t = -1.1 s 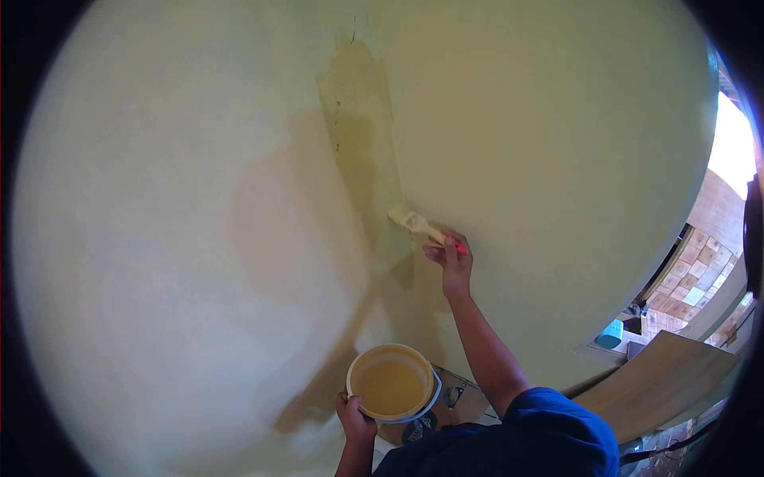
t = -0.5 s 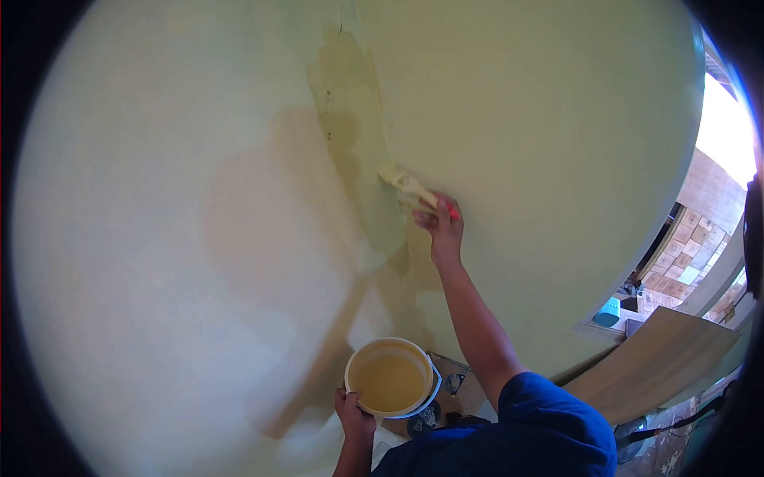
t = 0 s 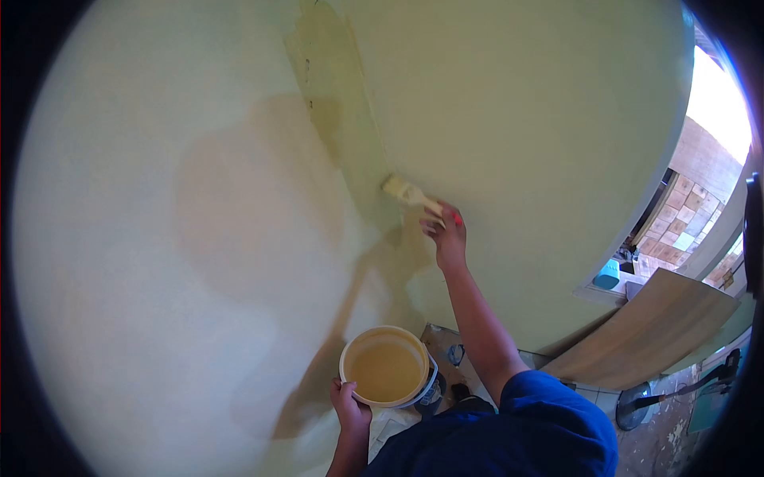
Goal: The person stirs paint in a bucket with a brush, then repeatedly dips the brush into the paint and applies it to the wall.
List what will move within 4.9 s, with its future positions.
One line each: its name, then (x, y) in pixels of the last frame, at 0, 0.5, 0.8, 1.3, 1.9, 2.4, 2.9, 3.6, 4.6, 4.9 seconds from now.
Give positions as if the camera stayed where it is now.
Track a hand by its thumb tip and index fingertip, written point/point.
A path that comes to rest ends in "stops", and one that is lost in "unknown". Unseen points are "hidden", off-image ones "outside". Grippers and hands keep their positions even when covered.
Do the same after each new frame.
paintbrush with red-tipped handle: (418, 198) (415, 231) (398, 175) (385, 239) (345, 147) (384, 272) (358, 182) (398, 244) (380, 230) (399, 298)
white paint bucket with blue handle: (386, 367) (377, 373) (375, 378) (369, 393) (366, 402) (361, 402) (364, 403) (368, 404) (368, 395) (367, 397)
left hand: (353, 384)/(346, 384) (343, 389)/(337, 389) (340, 393)/(334, 392) (336, 406)/(330, 404) (333, 415)/(327, 411) (330, 417)/(323, 415) (332, 417)/(326, 414) (336, 419)/(329, 418) (336, 409)/(330, 408) (334, 412)/(328, 412)
right hand: (448, 208)/(439, 203) (439, 238)/(431, 234) (435, 192)/(425, 183) (416, 247)/(407, 242) (378, 140)/(371, 143) (411, 273)/(405, 270) (393, 186)/(383, 183) (415, 241)/(409, 239) (413, 247)/(402, 238) (416, 298)/(411, 294)

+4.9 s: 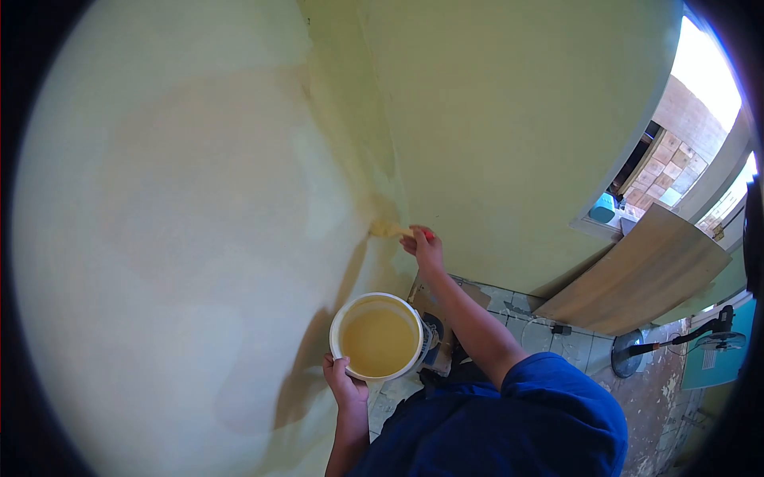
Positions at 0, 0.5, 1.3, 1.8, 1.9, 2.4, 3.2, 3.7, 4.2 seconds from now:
paintbrush with red-tipped handle: (399, 230) (378, 139) (384, 151) (391, 210) (379, 185) outside outside (365, 48) outside
white paint bucket with blue handle: (377, 337) (381, 348) (383, 355) (385, 351) (386, 349) (385, 345) (419, 320) (436, 306) (434, 304)
left hand: (344, 359)/(337, 360) (347, 368)/(340, 369) (351, 377)/(342, 376) (351, 374)/(343, 373) (353, 371)/(344, 370) (349, 369)/(342, 364) (392, 356)/(384, 360) (412, 345)/(404, 350) (413, 345)/(407, 351)
right hand: (417, 228)/(410, 225) (413, 141)/(401, 138) (411, 151)/(401, 147) (409, 199)/(406, 202) (393, 173)/(391, 177) outside outside (376, 34)/(378, 42) outside

